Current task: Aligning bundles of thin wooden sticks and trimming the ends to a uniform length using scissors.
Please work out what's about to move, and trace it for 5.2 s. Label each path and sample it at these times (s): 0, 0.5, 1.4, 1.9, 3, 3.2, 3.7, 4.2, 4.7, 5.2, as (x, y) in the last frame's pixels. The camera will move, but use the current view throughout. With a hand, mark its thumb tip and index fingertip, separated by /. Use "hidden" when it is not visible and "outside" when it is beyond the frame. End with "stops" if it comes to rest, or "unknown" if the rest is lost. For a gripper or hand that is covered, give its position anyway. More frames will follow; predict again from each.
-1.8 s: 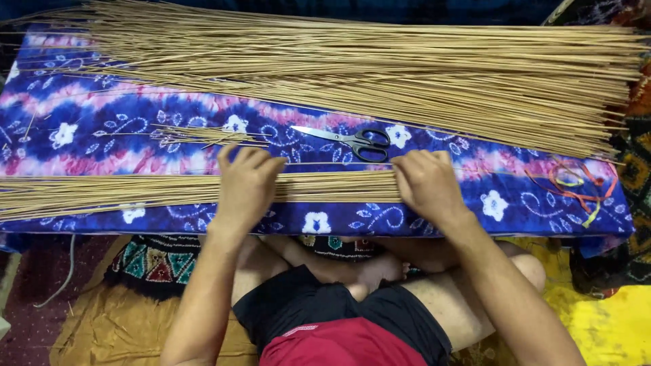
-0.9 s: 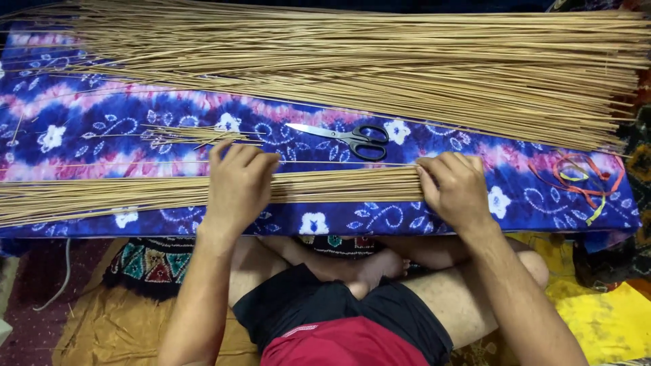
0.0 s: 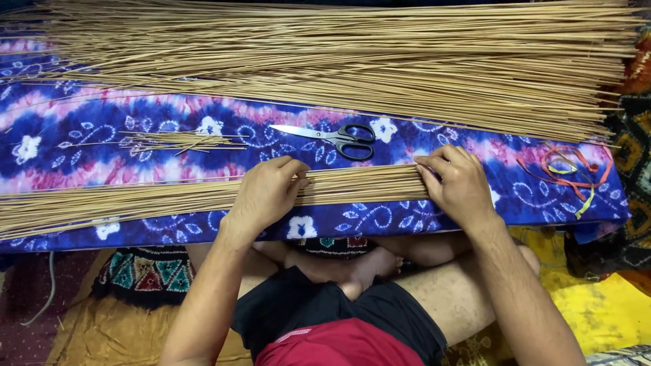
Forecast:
long thin wooden stick: (193, 182) (193, 183) (197, 183) (194, 184) (230, 196) (254, 187) (292, 191) (357, 197) (404, 199) (439, 226)
left hand: (301, 182)/(301, 177) (301, 184)/(303, 175) (300, 178)/(306, 179) (301, 179)/(304, 180) (326, 192)/(326, 193) (299, 184)/(298, 187) (313, 184)/(309, 189) (322, 193)/(319, 200) (280, 183)/(278, 186) (305, 193)/(299, 193)
right hand: (422, 168)/(420, 164) (423, 169)/(421, 165) (428, 161)/(442, 145) (430, 162)/(440, 148) (375, 192)/(371, 187) (400, 190)/(396, 186) (389, 197)/(384, 194) (352, 204)/(349, 197) (393, 198)/(390, 196) (378, 205)/(372, 201)

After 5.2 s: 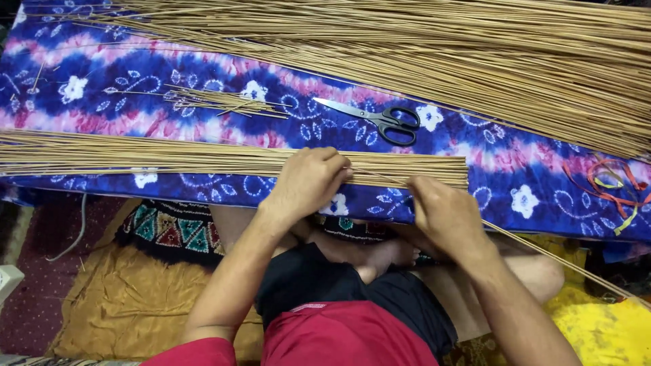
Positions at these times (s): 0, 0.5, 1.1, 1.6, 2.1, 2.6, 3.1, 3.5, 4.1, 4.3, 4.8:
black-handled scissors: (377, 121) (377, 121) (377, 121) (377, 121) (377, 121) (363, 122) (350, 120) (316, 137) (310, 138) (310, 136) (335, 117)
long thin wooden stick: (483, 222) (500, 232) (452, 224) (438, 228) (425, 236) (397, 221) (396, 223) (398, 225) (401, 228) (402, 229) (407, 234)
left hand: (347, 171)/(342, 170) (355, 177)/(351, 181) (292, 134)/(287, 138) (295, 126)/(308, 104) (283, 135)/(297, 123) (278, 148)/(290, 134) (289, 148)/(296, 136) (291, 151)/(304, 147) (290, 150)/(304, 141) (291, 151)/(304, 142) (288, 150)/(301, 138)
right hand: (418, 193)/(412, 189) (377, 188)/(374, 184) (391, 182)/(384, 185) (383, 185)/(373, 194) (390, 156)/(388, 149) (385, 144)/(394, 130) (350, 144)/(391, 139) (341, 152)/(370, 141) (332, 154)/(359, 140) (332, 154)/(359, 138) (345, 143)/(379, 130)

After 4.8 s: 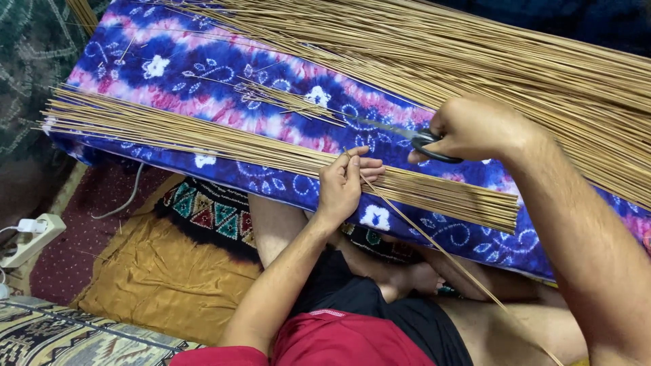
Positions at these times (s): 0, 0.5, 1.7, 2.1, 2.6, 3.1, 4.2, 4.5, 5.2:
black-handled scissors: (412, 136) (419, 142) (428, 144) stops
long thin wooden stick: (460, 266) (467, 271) (517, 232) (468, 204) (416, 175) (361, 162) (311, 145) stops
left hand: (352, 158)/(367, 149) (353, 155)/(368, 145) (366, 168)/(368, 173) (392, 184)/(401, 180) (359, 160)/(363, 158) (400, 178)/(399, 178) (401, 167)/(398, 169) (397, 170)/(393, 171) (386, 172)/(390, 164)
right hand: (415, 163)/(451, 156) (422, 160)/(418, 164) (448, 201)/(441, 204) (444, 195)/(442, 198) (484, 198)/(483, 204) (458, 198)/(460, 203) (538, 210)/(536, 200) stops

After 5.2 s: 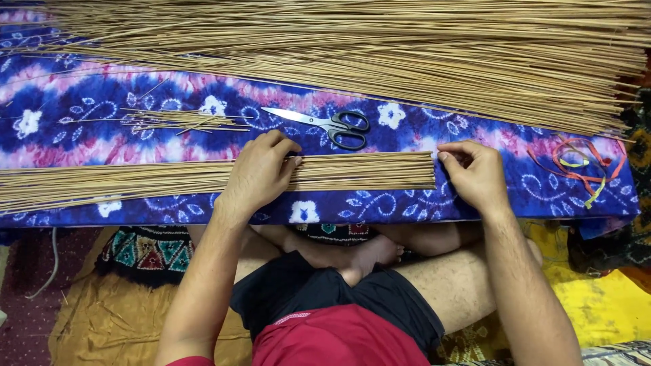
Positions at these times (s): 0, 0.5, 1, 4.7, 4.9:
right hand: (443, 159)/(439, 150) (441, 164)/(436, 154) (438, 162)/(436, 154) (377, 100)/(377, 99) (365, 102)/(364, 99)

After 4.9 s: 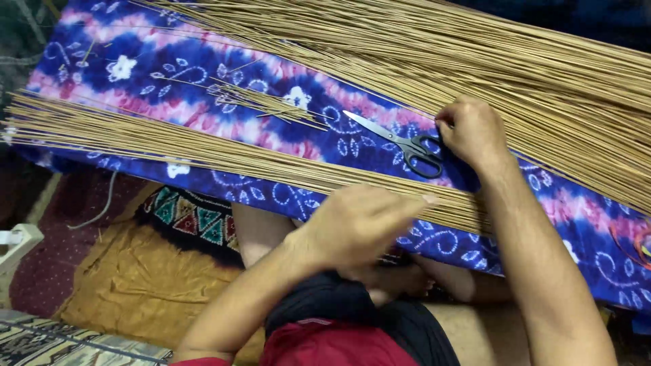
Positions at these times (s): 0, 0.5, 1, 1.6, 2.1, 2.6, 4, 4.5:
long thin wooden stick: (419, 111) (404, 101) (390, 93) (376, 84) (389, 76) (437, 159) (316, 154) (296, 151)
left hand: (412, 236)/(431, 202) (240, 75)/(248, 56) (241, 68)/(245, 58) (257, 77)/(256, 79) (274, 103)/(273, 99) (348, 163)/(348, 164) (372, 170)/(379, 172) (404, 176)/(405, 179)
right hand: (443, 125)/(443, 122) (440, 120)/(438, 118) (405, 89)/(409, 89) (360, 62)/(361, 56) (383, 59)/(383, 60) (392, 161)/(391, 159) (471, 196)/(471, 193) (487, 202)/(484, 195)

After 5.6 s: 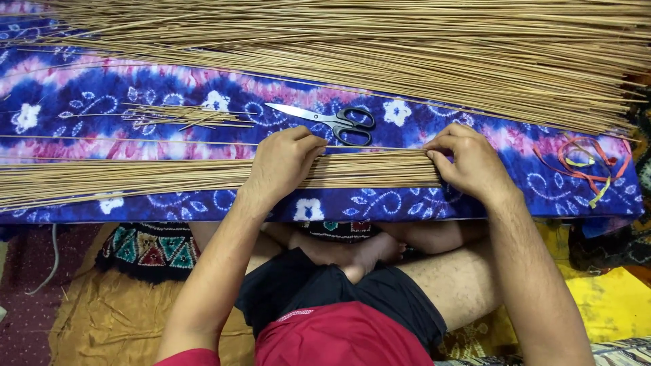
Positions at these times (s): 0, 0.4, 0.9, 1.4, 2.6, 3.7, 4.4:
long thin wooden stick: (198, 142) (198, 147) (197, 147) (205, 142) (228, 158) (244, 157) (278, 150)
left hand: (318, 147)/(320, 148) (318, 151)/(318, 148) (320, 153)/(320, 148) (316, 142)/(314, 141) (329, 153)/(331, 156) (361, 164)/(358, 167) (345, 162)/(344, 165)
right hand: (436, 158)/(432, 151) (437, 154)/(434, 149) (444, 153)/(439, 148) (453, 144)/(453, 135) (455, 143)/(478, 123) (384, 168)/(378, 161) (388, 178)/(383, 172)

